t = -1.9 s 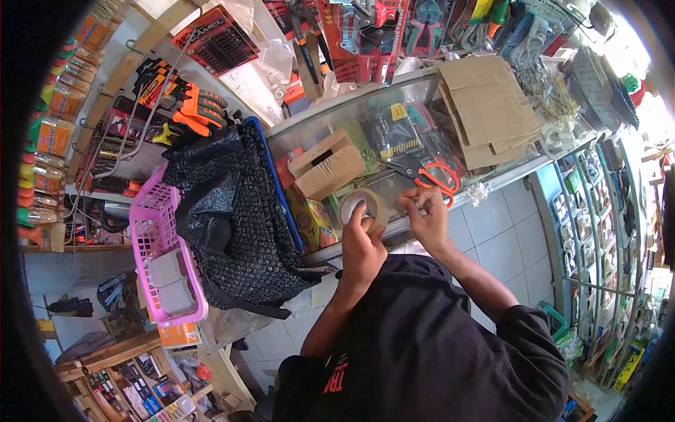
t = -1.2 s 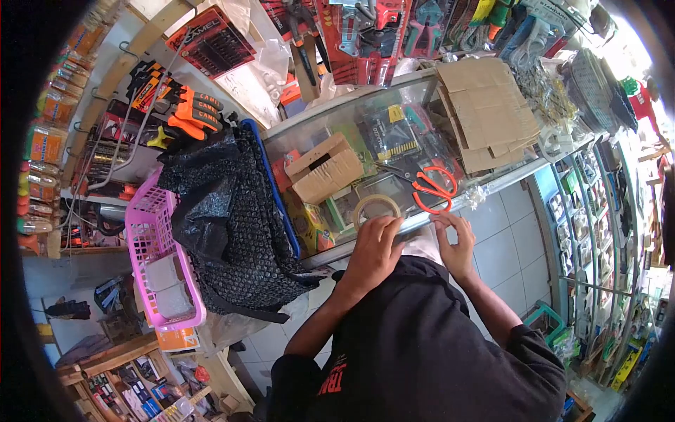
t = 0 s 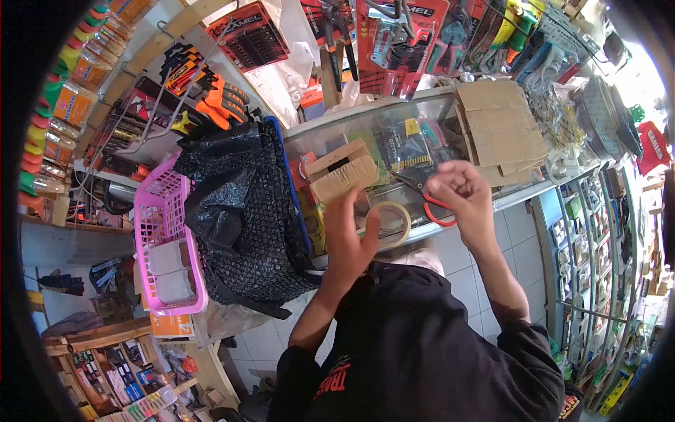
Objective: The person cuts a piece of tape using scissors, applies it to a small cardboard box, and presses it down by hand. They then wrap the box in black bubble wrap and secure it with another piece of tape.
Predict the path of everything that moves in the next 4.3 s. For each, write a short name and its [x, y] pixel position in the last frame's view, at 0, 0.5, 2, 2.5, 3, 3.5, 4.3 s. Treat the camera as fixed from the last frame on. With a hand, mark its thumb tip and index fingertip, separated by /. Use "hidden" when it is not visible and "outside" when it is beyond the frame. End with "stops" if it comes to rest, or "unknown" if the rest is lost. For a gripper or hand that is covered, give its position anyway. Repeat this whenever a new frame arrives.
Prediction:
strip of clear tape: [430, 185] [374, 146] [373, 147] [373, 153] stops
left hand: [375, 212]/[360, 183] [363, 175]/[351, 147] [371, 175]/[358, 150] [370, 175]/[357, 149] [370, 174]/[363, 151] stops
right hand: [434, 185]/[438, 170] [388, 144]/[387, 129] [404, 137]/[392, 129] [404, 137]/[386, 135] [401, 138]/[384, 135] [372, 148]/[388, 139] [369, 150]/[383, 141]

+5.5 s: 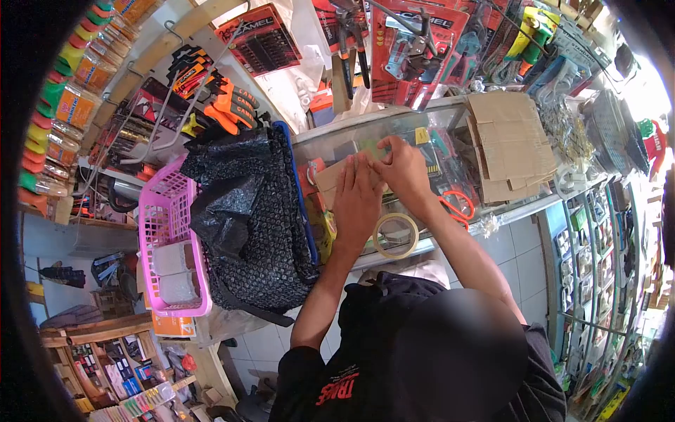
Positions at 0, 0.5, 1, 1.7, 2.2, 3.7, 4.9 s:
small cardboard box: [340, 179] [338, 180] [341, 179] [359, 172] [357, 168] [349, 189] [349, 189]
left hand: [382, 184]/[363, 157] [379, 187]/[366, 159] [384, 185]/[362, 157] [382, 188]/[350, 153] [366, 176]/[332, 163] [421, 232]/[423, 229] [407, 216]/[400, 211]
right hand: [378, 160]/[382, 147] [374, 157]/[379, 142] [384, 149]/[378, 137] [392, 157]/[385, 139] [393, 193]/[390, 174] [462, 233]/[462, 217] [405, 255]/[413, 245]

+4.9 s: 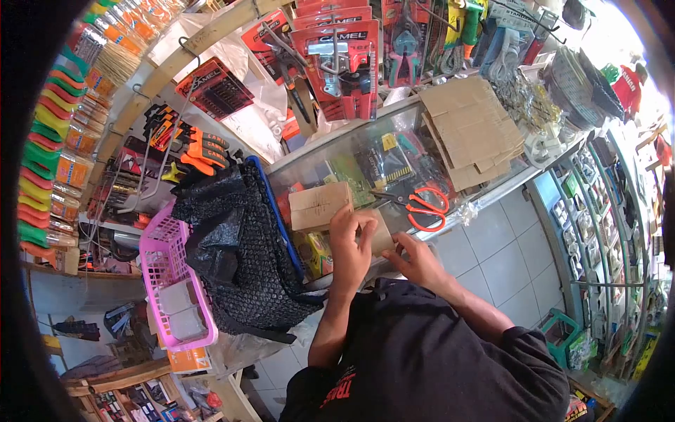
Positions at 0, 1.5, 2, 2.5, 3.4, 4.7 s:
orange-handled scissors: [416, 206] [416, 206] [416, 206] [414, 206] [432, 207] [416, 214]
left hand: [374, 220]/[368, 216] [377, 220]/[373, 216] [379, 223]/[375, 220] [381, 228]/[378, 226] [374, 219]/[374, 215] [377, 214]/[375, 212]
right hand: [384, 257]/[390, 246] [383, 261]/[395, 252] [385, 261]/[394, 247] [431, 222]/[427, 203] [447, 223]/[439, 196] [424, 233]/[423, 197]

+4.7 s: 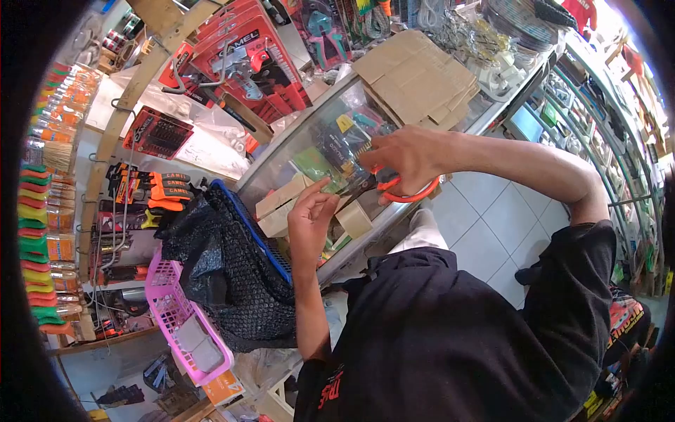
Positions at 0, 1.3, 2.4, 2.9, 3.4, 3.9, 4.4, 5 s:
roll of clear packing tape: [353, 219] [355, 219] [363, 218] [362, 216] [362, 216] [355, 203] stops
orange-handled scissors: [380, 186] [380, 186] [381, 187] [383, 187] [386, 184] [410, 173] [398, 181] [376, 171]
strip of clear tape: hidden hidden hidden hidden hidden [328, 184] [318, 184] [303, 199]
left hand: [335, 198]/[335, 196] [334, 198]/[335, 194] [340, 199]/[341, 195] [343, 199]/[342, 193] [340, 196]/[335, 185] [377, 217]/[332, 181] [380, 210]/[320, 182] [359, 228]/[302, 209]
right hand: [387, 203]/[376, 167] [381, 216]/[367, 167] [386, 219]/[373, 166] [391, 221]/[378, 170] [393, 212]/[387, 169] [403, 198]/[392, 143] [393, 184]/[405, 164] [376, 180]/[373, 163]

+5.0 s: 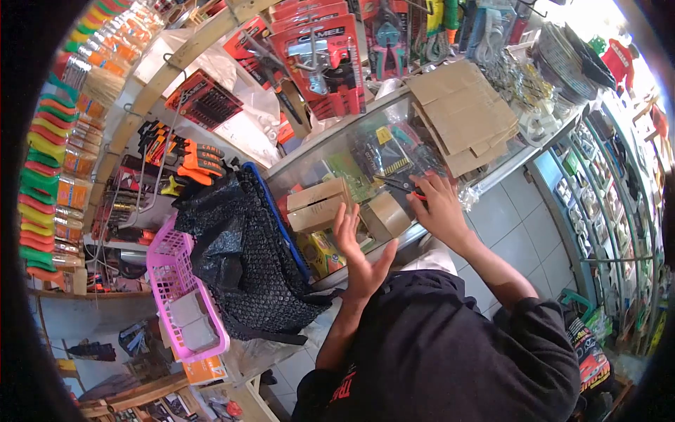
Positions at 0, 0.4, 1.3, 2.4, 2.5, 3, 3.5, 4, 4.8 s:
small cardboard box: [317, 205] [317, 205] [325, 205] [304, 217] [304, 217] [307, 215] [318, 208] [318, 208] [312, 213]
roll of clear packing tape: [385, 216] [369, 226] [385, 218] stops
strip of clear tape: [346, 203] [310, 227] [303, 239] [303, 242] [303, 244] [303, 240] [343, 235] [350, 229] [303, 226]
left hand: [392, 241]/[344, 212] [346, 242]/[307, 228] [338, 245]/[296, 243] [341, 250]/[299, 247] [341, 250]/[299, 248] [341, 255]/[300, 248] [380, 282]/[342, 239] [372, 263]/[332, 238] [340, 241]/[309, 232]
right hand: [413, 198]/[413, 181] [371, 263]/[375, 229] [358, 208]/[354, 188] [308, 234]/[304, 228] [307, 229]/[306, 227] [303, 210]/[292, 203] [350, 240]/[346, 221] [354, 227]/[350, 209] [311, 221]/[294, 207]

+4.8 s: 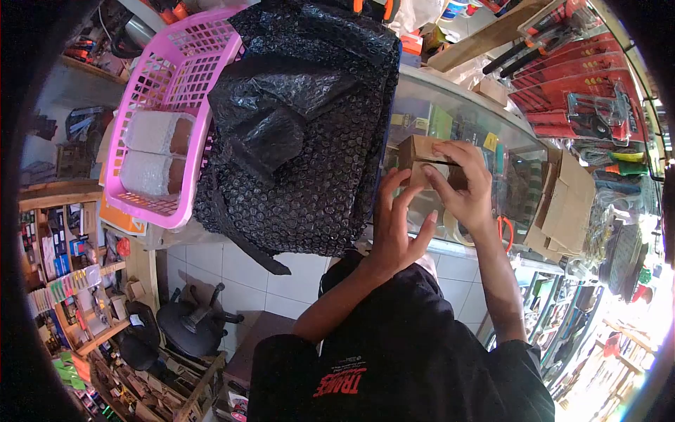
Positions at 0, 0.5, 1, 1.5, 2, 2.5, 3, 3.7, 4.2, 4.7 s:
strip of clear tape: [420, 169] [423, 162] [418, 161] [421, 159] [424, 159] [429, 158] [434, 158] [469, 168] stops
left hand: [431, 216]/[419, 181] [433, 210]/[426, 172] [428, 212]/[420, 179] [433, 209]/[426, 172] [426, 207]/[424, 171] [424, 210]/[420, 176] [418, 204]/[424, 173] [443, 208]/[446, 167] [456, 204]/[455, 162] [451, 202]/[455, 161]
right hand: [429, 172]/[436, 145] [430, 169]/[433, 148] [428, 165]/[428, 148] [432, 161]/[436, 134] [433, 165]/[436, 134] [441, 155]/[450, 127] [443, 153]/[453, 124] [494, 172]/[500, 146] [487, 170]/[494, 142] [478, 168]/[488, 143]

